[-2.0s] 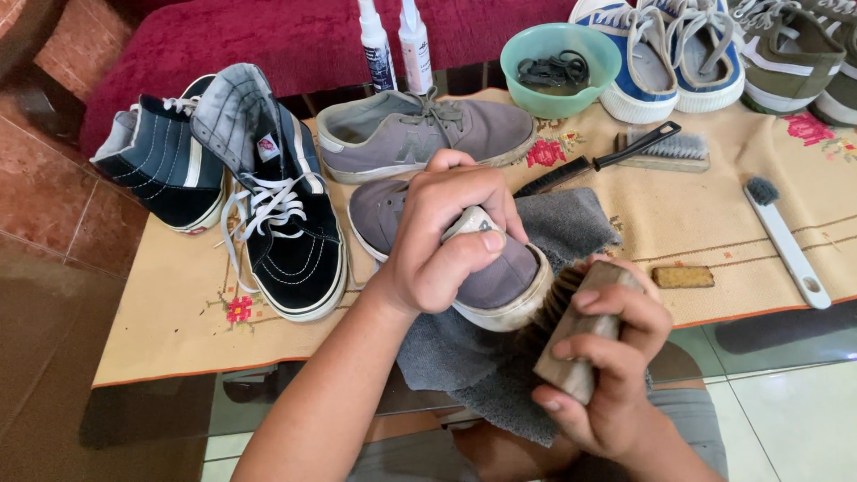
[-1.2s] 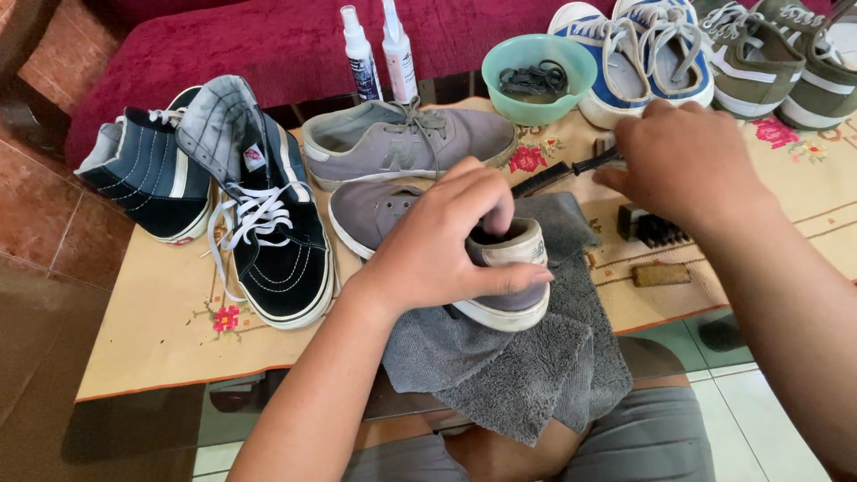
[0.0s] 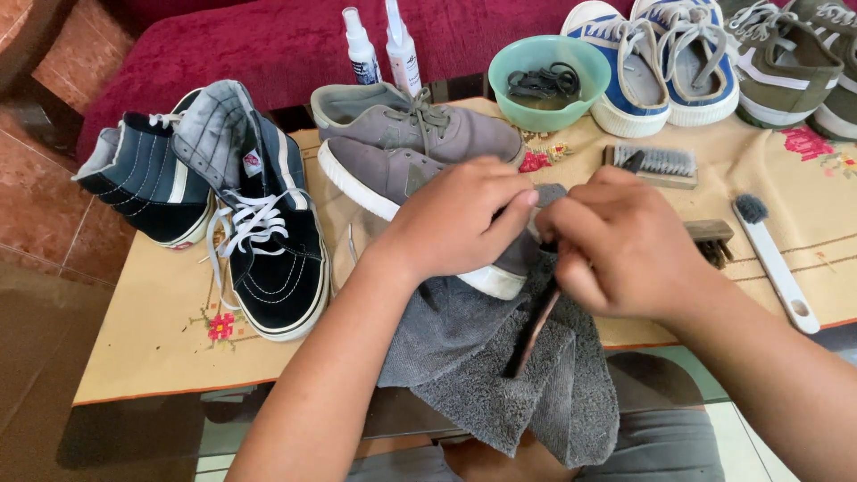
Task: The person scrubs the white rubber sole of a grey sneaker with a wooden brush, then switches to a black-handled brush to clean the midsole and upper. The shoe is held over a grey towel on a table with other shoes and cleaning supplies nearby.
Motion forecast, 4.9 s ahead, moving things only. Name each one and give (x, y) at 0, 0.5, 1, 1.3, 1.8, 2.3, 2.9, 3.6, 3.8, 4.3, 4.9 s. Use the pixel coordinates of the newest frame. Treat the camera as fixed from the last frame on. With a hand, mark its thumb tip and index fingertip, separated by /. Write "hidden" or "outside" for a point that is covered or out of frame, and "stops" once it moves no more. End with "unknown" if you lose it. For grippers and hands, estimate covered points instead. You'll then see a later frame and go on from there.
grey sneaker without laces: (422, 212) (420, 203) (402, 211) (402, 212) (411, 209) (415, 206) stops
black long-handled brush: (562, 268) (539, 236) (548, 218) (553, 218) (535, 201) (520, 194) (496, 189) (503, 189) (500, 212) (530, 184) (531, 201)
left hand: (535, 197)/(511, 221) (510, 198)/(498, 205) (504, 186)/(483, 210) (503, 189)/(477, 221) (502, 204)/(479, 222) (507, 219)/(477, 226) (507, 229)/(478, 233) (519, 220)/(486, 227) (509, 215)/(482, 230) stops
right hand: (569, 241)/(550, 234) (549, 205)/(541, 217) (545, 198)/(566, 222) (556, 198)/(563, 211) (529, 215)/(536, 193) (512, 234)/(526, 234) (520, 219)/(527, 221) (525, 222)/(526, 214) (512, 253)/(518, 244) (554, 207)/(545, 197) (525, 230)/(523, 224)

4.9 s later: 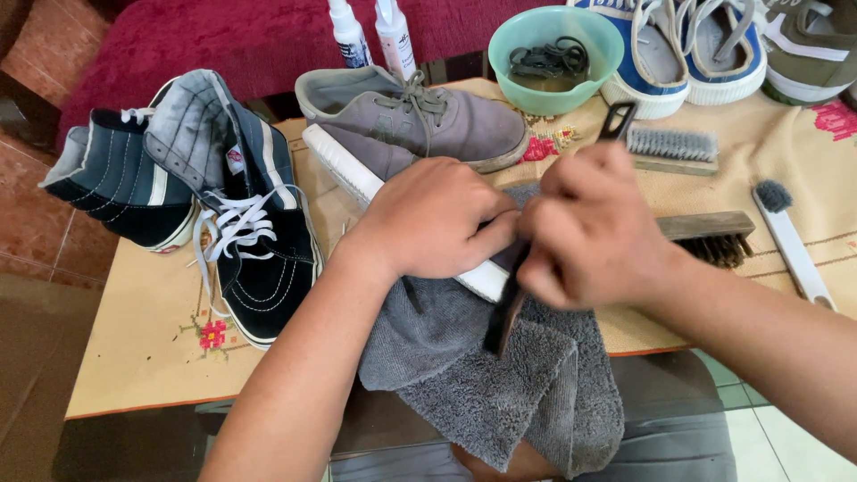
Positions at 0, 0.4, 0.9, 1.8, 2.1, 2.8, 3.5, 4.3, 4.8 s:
black long-handled brush: (546, 230) (557, 200) (544, 242) (563, 212) (572, 203) (590, 183) (571, 199) (543, 238) (557, 215)
right hand: (533, 235)/(531, 228) (562, 197)/(556, 184) (536, 239)/(543, 240) (568, 212)/(564, 211) (572, 206)/(573, 211) (594, 184)/(588, 182) (571, 203)/(571, 203) (525, 247)/(545, 252) (549, 221)/(557, 222)

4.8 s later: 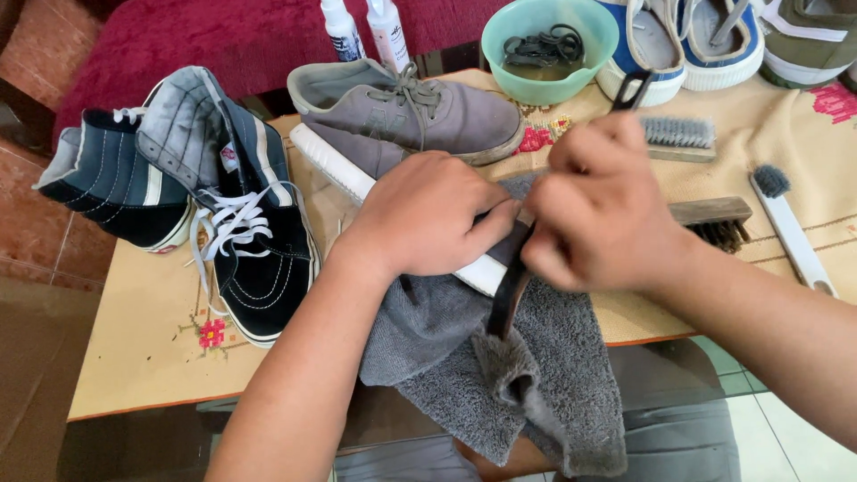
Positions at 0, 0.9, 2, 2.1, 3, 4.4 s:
right hand: (544, 211)/(552, 212) (539, 211)/(547, 214) (537, 218)/(547, 222) (562, 195)/(555, 193) (537, 205)/(541, 200) (554, 199)/(547, 191)

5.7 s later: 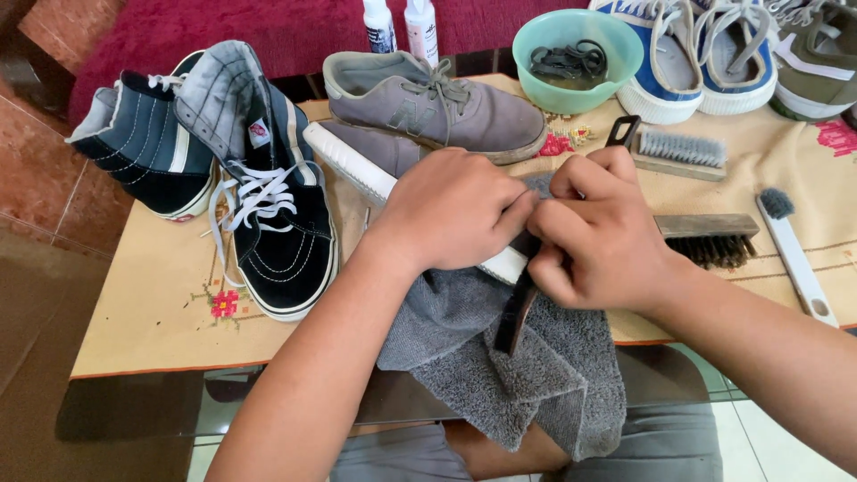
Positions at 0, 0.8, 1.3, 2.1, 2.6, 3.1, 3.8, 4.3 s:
grey sneaker without laces: (422, 198) (421, 200) (420, 196) (431, 187) (491, 135) (484, 152) (470, 146) (471, 173)
black long-handled brush: (552, 237) (573, 212) (597, 195) (743, 89) (622, 162) (603, 190) (609, 213) (585, 224)
left hand: (531, 199)/(500, 219) (530, 188)/(495, 210) (529, 181)/(490, 212) (524, 162)/(494, 188) (521, 169)/(463, 141) (555, 258)/(577, 123) (548, 180)/(544, 93) (557, 215)/(555, 144)
right hand: (552, 231)/(561, 239) (577, 205)/(572, 201) (600, 185)/(597, 177) (772, 42)/(772, 39) (639, 198)/(589, 145) (554, 222)/(579, 141) (552, 192)/(569, 141) (611, 182)/(594, 171)

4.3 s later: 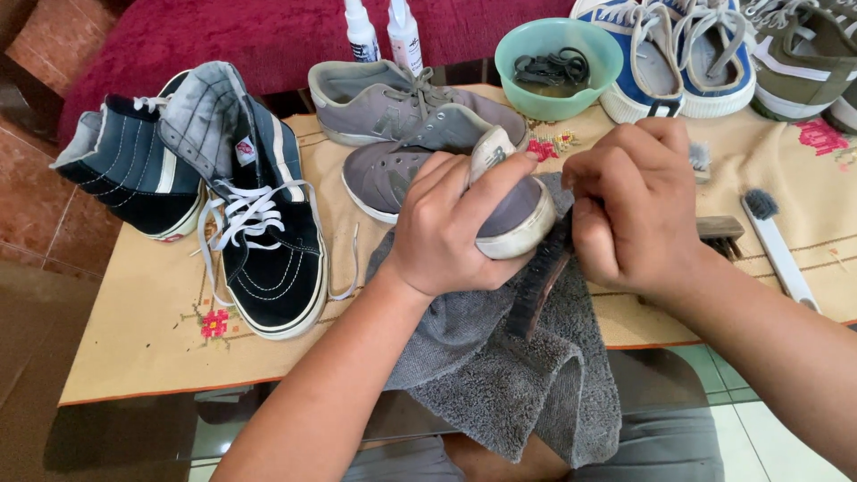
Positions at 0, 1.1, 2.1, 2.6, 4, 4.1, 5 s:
grey sneaker without laces: (453, 187) (432, 205) stops
black long-handled brush: (568, 234) (540, 243) (589, 192) (548, 229) (539, 238) (585, 188) (584, 187)
left hand: (540, 226)/(534, 157) (522, 266)/(502, 216) (514, 276)/(503, 213) (522, 269)/(504, 214) (522, 266)/(499, 220) (521, 270)/(502, 220) (520, 266)/(507, 220)
right hand: (591, 193)/(574, 182) (528, 214)/(557, 237) (598, 179)/(573, 138) (553, 209)/(527, 178) (548, 221)/(515, 185) (594, 178)/(566, 127) (601, 177)/(566, 123)

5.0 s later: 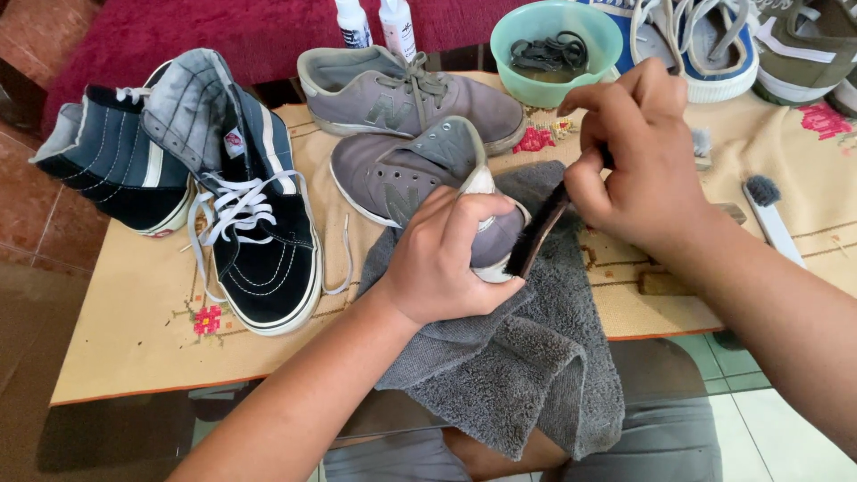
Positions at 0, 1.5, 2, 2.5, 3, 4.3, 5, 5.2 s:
black long-handled brush: (584, 174) (535, 234) (538, 228) (572, 193) (565, 208) (541, 237) (572, 205) (551, 225)
left hand: (519, 257)/(505, 209) (526, 258)/(508, 215) (529, 260)/(505, 214) (506, 253)/(500, 208) (516, 259)/(484, 203) (520, 264)/(485, 204) (505, 253)/(479, 201) (515, 256)/(478, 202)
right hand: (601, 163)/(566, 108) (541, 215)/(509, 178) (553, 209)/(518, 166) (589, 180)/(558, 130) (582, 190)/(552, 150) (553, 218)/(524, 197) (586, 182)/(561, 157) (560, 211)/(534, 182)

